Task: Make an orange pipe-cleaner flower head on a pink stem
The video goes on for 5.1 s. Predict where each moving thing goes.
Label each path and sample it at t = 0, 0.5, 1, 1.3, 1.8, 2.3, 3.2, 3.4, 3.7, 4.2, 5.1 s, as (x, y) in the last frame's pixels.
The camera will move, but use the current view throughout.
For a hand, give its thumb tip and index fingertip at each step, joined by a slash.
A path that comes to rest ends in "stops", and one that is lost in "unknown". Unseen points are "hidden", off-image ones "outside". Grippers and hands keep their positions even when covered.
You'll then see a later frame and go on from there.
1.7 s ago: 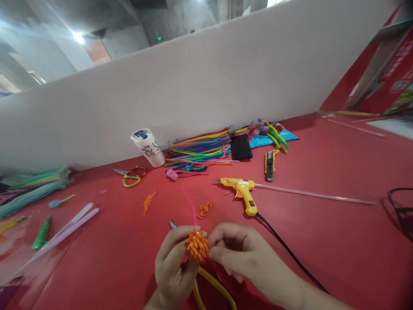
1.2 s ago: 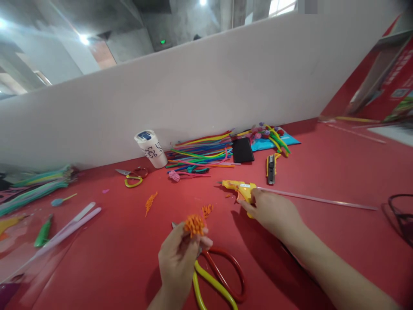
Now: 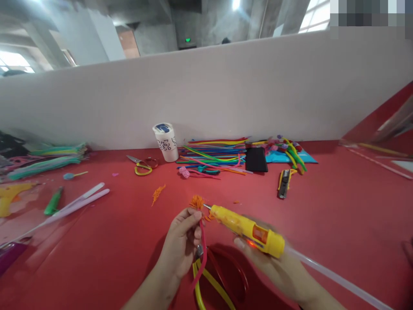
orange pipe-cleaner flower on pink stem: (199, 209) (200, 210) (200, 210) (200, 209) (200, 209) (193, 207) (204, 212) (205, 211) (205, 212) (210, 216) (219, 225)
yellow hot glue gun: (250, 232) (248, 234) (247, 234) (247, 235) (246, 234) (244, 236) (247, 197) (244, 197) (250, 200) stops
small orange pipe-cleaner petal: hidden hidden hidden hidden hidden hidden hidden hidden hidden (229, 216) (226, 225)
left hand: (202, 213)/(197, 218) (204, 214)/(198, 219) (204, 213)/(198, 219) (203, 214)/(199, 220) (204, 214)/(198, 220) (201, 210)/(193, 215) (209, 215)/(204, 224) (208, 215)/(205, 224) (208, 215)/(203, 222) (214, 220)/(208, 227) (223, 233)/(218, 238)
right hand: (235, 240)/(235, 231) (232, 239)/(234, 244) (231, 239)/(235, 248) (230, 241)/(236, 251) (231, 240)/(237, 252) (229, 239)/(242, 250) (245, 201)/(256, 211) (249, 198)/(255, 202) (228, 205)/(228, 198) (233, 212)/(231, 219) (232, 226)/(225, 226)

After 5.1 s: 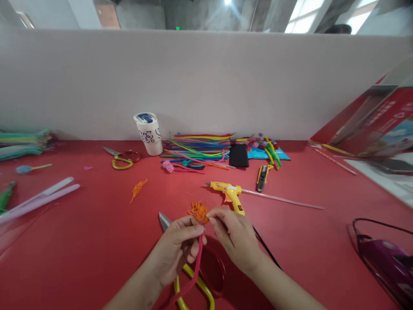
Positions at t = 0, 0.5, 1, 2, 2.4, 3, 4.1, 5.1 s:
orange pipe-cleaner flower on pink stem: (200, 219) (195, 236) stops
small orange pipe-cleaner petal: (207, 218) (206, 235) (203, 240) stops
left hand: (204, 226)/(199, 231) (191, 240)/(196, 236) unknown
right hand: (213, 218)/(206, 219) (208, 231)/(205, 242) (203, 240)/(206, 248) (204, 244)/(204, 250) (203, 241)/(204, 250) (201, 238)/(202, 244) (202, 238)/(203, 246) (203, 240)/(207, 247)

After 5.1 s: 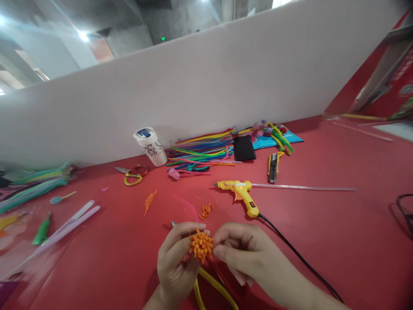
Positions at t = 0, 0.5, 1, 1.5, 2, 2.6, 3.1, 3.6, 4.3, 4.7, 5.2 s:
orange pipe-cleaner flower on pink stem: (201, 245) (202, 245) (202, 245) (201, 245) (195, 220) (204, 211) (220, 199) (205, 217) (229, 193) (233, 191) (218, 205)
left hand: (203, 249)/(206, 241) (203, 249)/(206, 241) (204, 250)/(206, 238) (203, 249)/(205, 240) (197, 228)/(198, 231) (193, 220)/(192, 227) (191, 212)/(190, 212) (206, 227)/(209, 224) (189, 215)/(189, 214) (184, 218)/(180, 226) (210, 233)/(200, 196)
right hand: (210, 248)/(216, 254) (211, 249)/(214, 253) (212, 249)/(213, 251) (210, 247)/(213, 252) (226, 213)/(227, 221) (207, 228)/(213, 237) (219, 215)/(223, 220) (204, 240)/(208, 244) (228, 213)/(231, 216) (232, 211)/(235, 216) (223, 231)/(227, 236)

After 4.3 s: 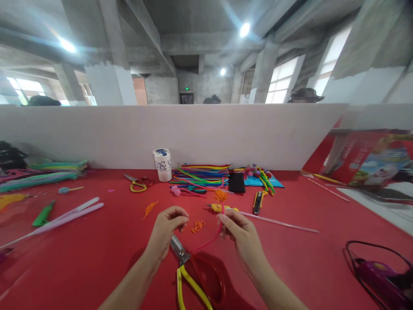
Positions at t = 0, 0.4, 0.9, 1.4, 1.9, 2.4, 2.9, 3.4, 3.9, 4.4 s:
orange pipe-cleaner flower on pink stem: (221, 203) (225, 201) (213, 208) (210, 209) (205, 214) (215, 206) (238, 192) (220, 197) (201, 211) (191, 213)
left hand: (189, 218)/(188, 217) (184, 219)/(179, 227) (206, 222)/(201, 202) (173, 203)/(170, 211) (196, 214)/(200, 216) (158, 197)/(157, 213) (166, 216)/(160, 228) (187, 213)/(195, 224) (199, 238)/(208, 223) (199, 242)/(197, 219)
right hand: (219, 216)/(220, 222) (222, 213)/(223, 221) (214, 224)/(216, 232) (210, 223)/(213, 232) (204, 229)/(211, 243) (214, 219)/(216, 227) (239, 205)/(239, 208) (222, 209)/(219, 214) (207, 226)/(212, 225) (197, 232)/(195, 240)

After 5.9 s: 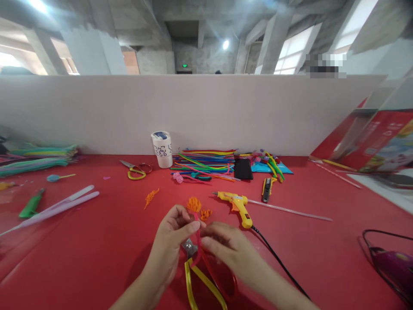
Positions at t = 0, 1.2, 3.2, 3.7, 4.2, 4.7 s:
orange pipe-cleaner flower on pink stem: (195, 211) (195, 213) (182, 224) (179, 211) (188, 210) (189, 211)
yellow hot glue gun: (237, 204) (237, 203) (264, 233) (240, 251) (235, 245) (233, 242)
left hand: (201, 222)/(188, 221) (197, 217)/(204, 223) (181, 225)/(190, 216) (180, 215)/(186, 216) (192, 217)/(188, 228) (193, 216)/(190, 228)
right hand: (204, 238)/(202, 247) (238, 206)/(246, 212) (241, 231)/(237, 227) (227, 250)/(228, 252) (220, 246)/(231, 259) (220, 244)/(234, 258)

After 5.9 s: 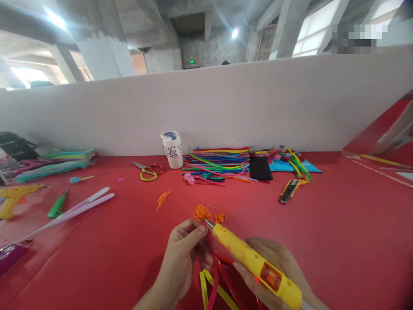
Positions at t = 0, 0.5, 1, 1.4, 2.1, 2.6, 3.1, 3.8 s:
orange pipe-cleaner flower on pink stem: (203, 218) (197, 215) (198, 214) (199, 215) (212, 226) (219, 234) (221, 236) (212, 252)
yellow hot glue gun: (256, 263) (259, 237) (247, 207) (251, 209) stops
small orange pipe-cleaner petal: hidden hidden hidden (214, 224) (227, 237) (225, 241) (227, 239) (225, 255)
left hand: (207, 225)/(204, 237) (202, 221)/(202, 228) (204, 218)/(204, 224) (204, 218)/(204, 225) (217, 233)/(215, 243) (224, 242)/(222, 253) (223, 245)/(221, 260) (206, 250)/(216, 247)
right hand: (237, 259)/(257, 276) (241, 238)/(251, 254) (250, 213)/(260, 224) (217, 226)/(217, 231) (234, 239)/(227, 238) (232, 244)/(234, 250) (234, 242)/(235, 247) (231, 254)/(227, 259)

